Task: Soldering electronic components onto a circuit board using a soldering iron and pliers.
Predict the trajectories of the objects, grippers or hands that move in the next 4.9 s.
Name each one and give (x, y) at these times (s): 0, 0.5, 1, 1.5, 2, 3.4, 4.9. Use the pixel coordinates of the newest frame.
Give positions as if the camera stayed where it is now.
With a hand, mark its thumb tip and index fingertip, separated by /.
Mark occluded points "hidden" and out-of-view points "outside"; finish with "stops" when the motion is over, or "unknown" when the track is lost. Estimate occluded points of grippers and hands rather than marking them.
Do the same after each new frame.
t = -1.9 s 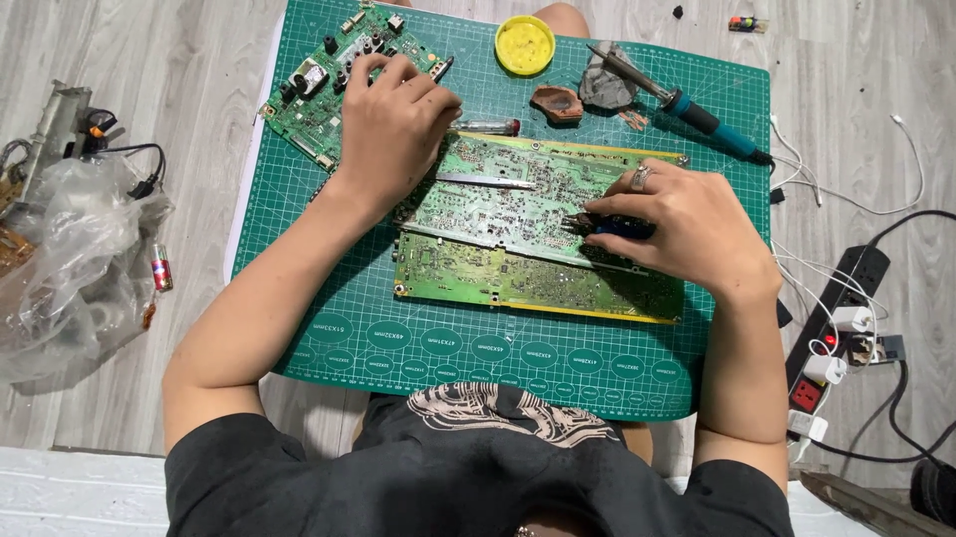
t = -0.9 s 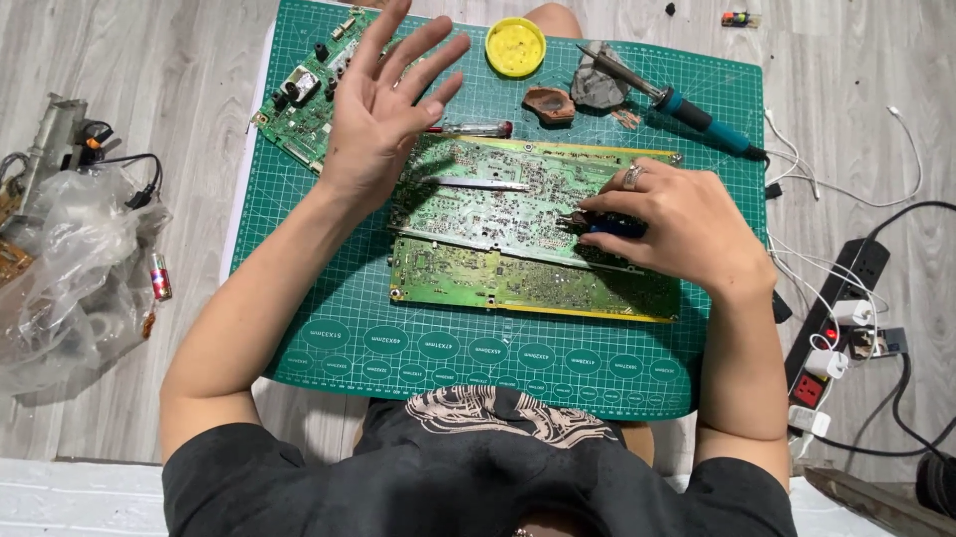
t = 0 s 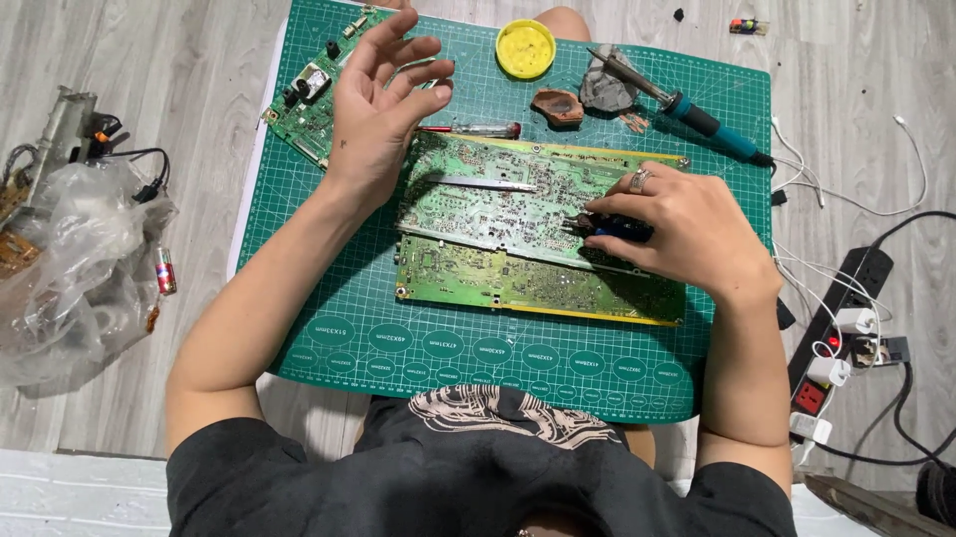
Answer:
blue-handled cutting pliers: (609, 225) (609, 224) (609, 224) (654, 176) (671, 141) (669, 129) (678, 130)
left hand: (445, 105)/(412, 16) (392, 50)/(435, 71) (460, 101)/(457, 104) (495, 163)/(510, 142) (484, 159)/(502, 135) (486, 163)/(497, 150) (491, 170)/(502, 137)
right hand: (597, 237)/(595, 204) (598, 236)/(596, 200) (599, 235)/(598, 200) (628, 187)/(635, 156) (657, 151)/(675, 126) (683, 141)/(680, 125) (697, 119)/(716, 93)

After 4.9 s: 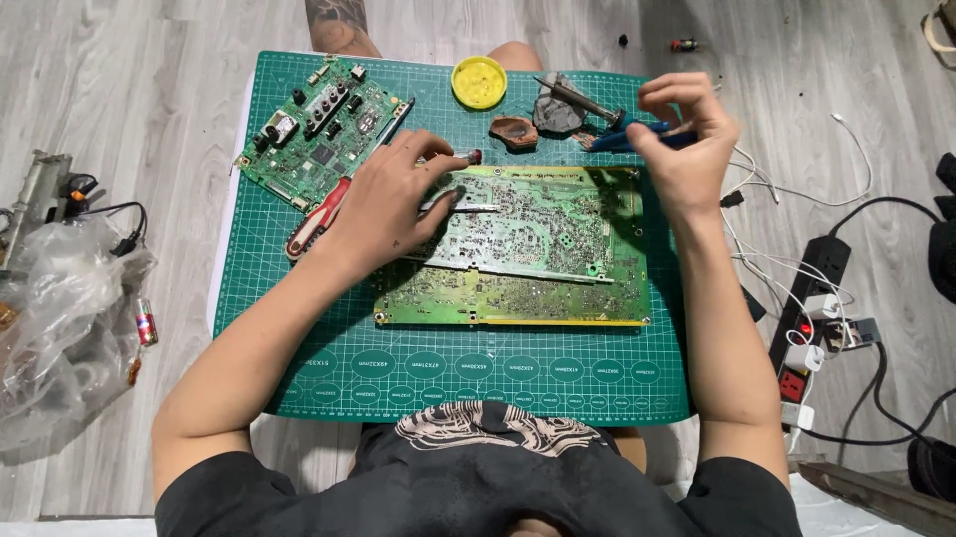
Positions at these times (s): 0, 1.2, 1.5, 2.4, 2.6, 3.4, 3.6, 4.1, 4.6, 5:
blue-handled cutting pliers: (624, 140) (601, 149) (577, 153) (564, 144) stops
teal soldering iron: (624, 122) (624, 122) (624, 122) (624, 122) (629, 120) (644, 117) (636, 120) stops
left hand: (455, 191)/(463, 160) (449, 188)/(464, 155) (449, 185)/(463, 153) (451, 189)/(462, 167) (451, 188)/(461, 164) (438, 192)/(445, 178) (456, 197)/(443, 193) (457, 208)/(456, 201) stops
right hand: (640, 129)/(652, 105) (610, 140)/(617, 138) (588, 155)/(595, 143) (610, 160)/(606, 151) (653, 142)/(648, 127) (667, 114)/(666, 86) (656, 116)/(651, 86) (654, 107)/(647, 84) stops

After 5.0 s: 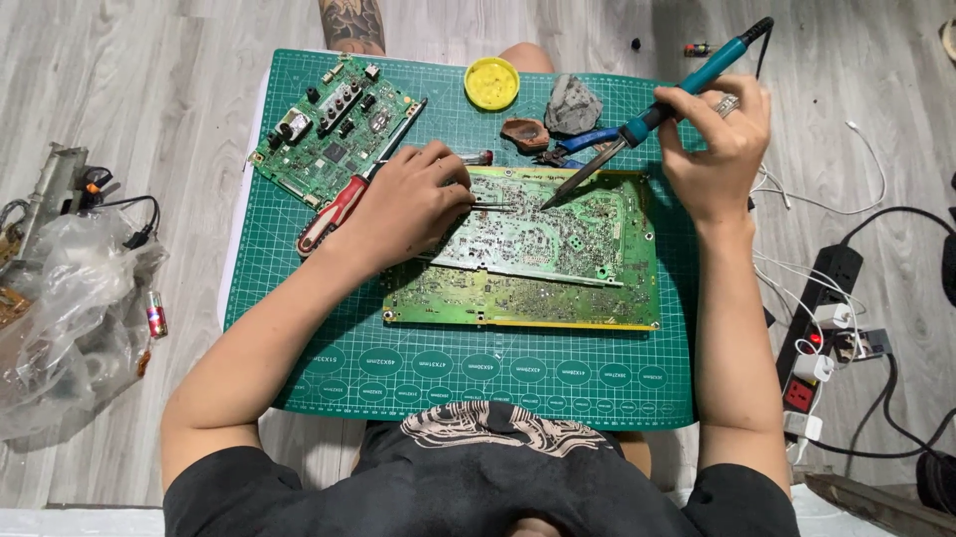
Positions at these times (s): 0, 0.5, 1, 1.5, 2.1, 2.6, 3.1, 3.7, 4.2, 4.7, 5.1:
teal soldering iron: (647, 122) (643, 119) (639, 119) (636, 119) (653, 118) (663, 118) (667, 120) (661, 128) (660, 130) (651, 129) (644, 126)
left hand: (460, 208)/(465, 198) (464, 205)/(463, 195) (465, 193)/(460, 184) (451, 200)/(466, 179) (470, 200)/(464, 190) (468, 201)/(464, 192) (462, 199)/(463, 185) (462, 199)/(463, 185) (461, 193)/(458, 183) (466, 198)/(464, 186) (470, 204)/(467, 196)
right hand: (669, 111)/(658, 87) (662, 116)/(659, 80) (656, 121)/(654, 86) (654, 124)/(649, 89) (669, 124)/(662, 89) (676, 104)/(687, 92) (680, 98)/(713, 64) (668, 106)/(672, 84) (677, 103)/(677, 87) (670, 102)/(668, 97) (664, 99)/(670, 95)

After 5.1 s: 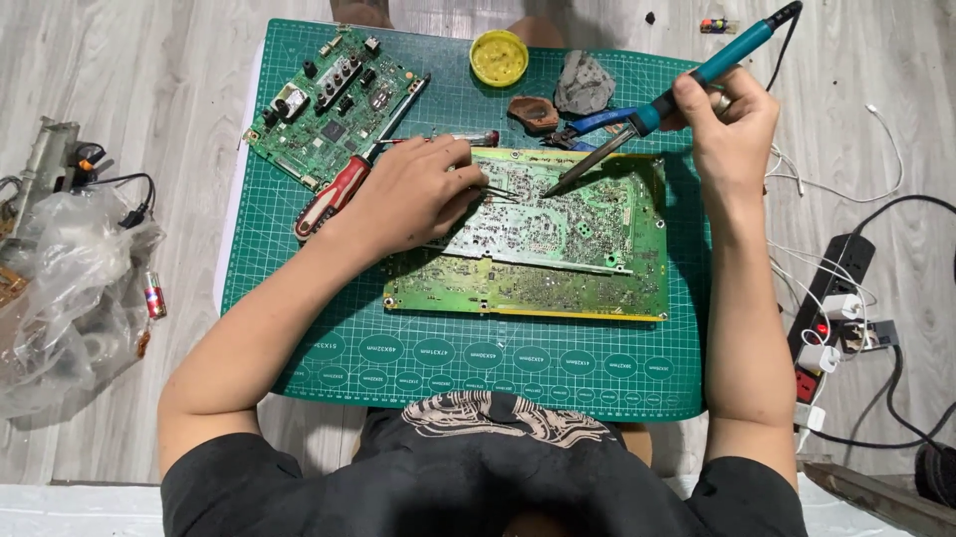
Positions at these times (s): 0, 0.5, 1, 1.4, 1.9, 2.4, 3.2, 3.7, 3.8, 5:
teal soldering iron: (660, 109) (661, 108) (659, 117) (663, 119) (658, 114) (657, 120) (661, 123) (663, 126) (665, 125) (675, 135)
right hand: (683, 80)/(689, 76) (678, 82)/(684, 76) (678, 87)/(678, 86) (681, 88)/(681, 86) (679, 85)/(679, 85) (679, 88)/(680, 90) (683, 93)/(678, 92) (692, 105)/(681, 99) (691, 103)/(681, 99) (687, 97)/(686, 121)

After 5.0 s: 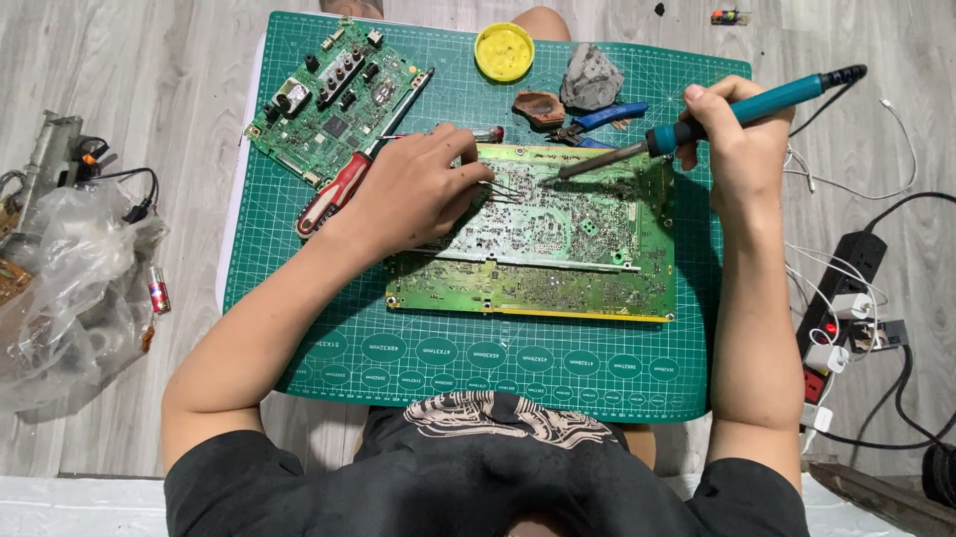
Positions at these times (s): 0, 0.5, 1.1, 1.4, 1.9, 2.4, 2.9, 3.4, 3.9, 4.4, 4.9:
metal tweezers: (496, 189) (496, 186) (500, 184) (505, 183) (507, 190) (506, 179) (505, 179) (504, 175) (506, 184) (504, 184) (494, 161)

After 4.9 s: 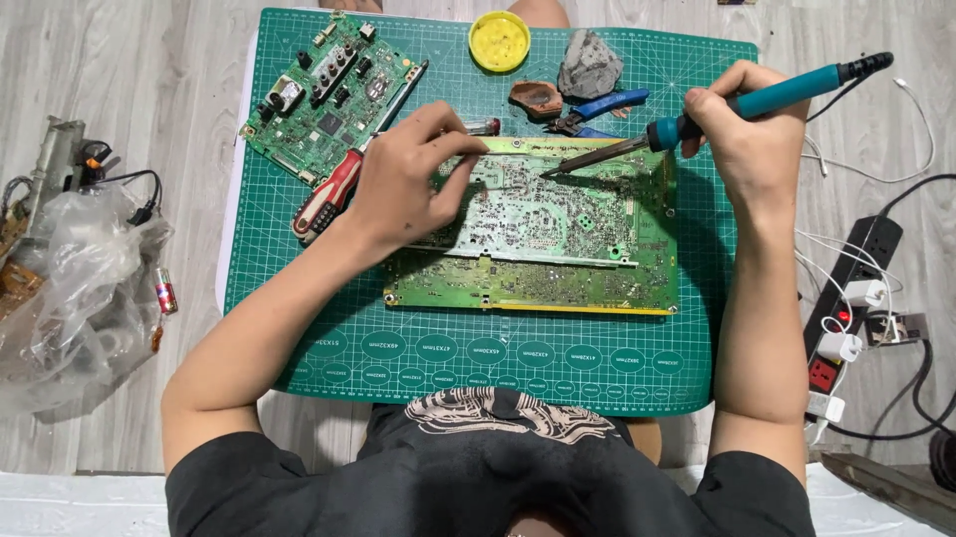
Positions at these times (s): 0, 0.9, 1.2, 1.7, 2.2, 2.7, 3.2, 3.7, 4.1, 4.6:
metal tweezers: (491, 154) (500, 157) (501, 179) (503, 175) (503, 179) (499, 169) (506, 168) (504, 177) (501, 176) (500, 169)
left hand: (476, 163)/(482, 157) (480, 165)/(486, 155) (487, 176)/(488, 168) (487, 178)/(494, 173) (488, 180)/(493, 173) (481, 171)/(485, 161) (489, 175)/(490, 168) (489, 177)/(489, 172) (487, 175)/(491, 171) (485, 169)/(493, 163)

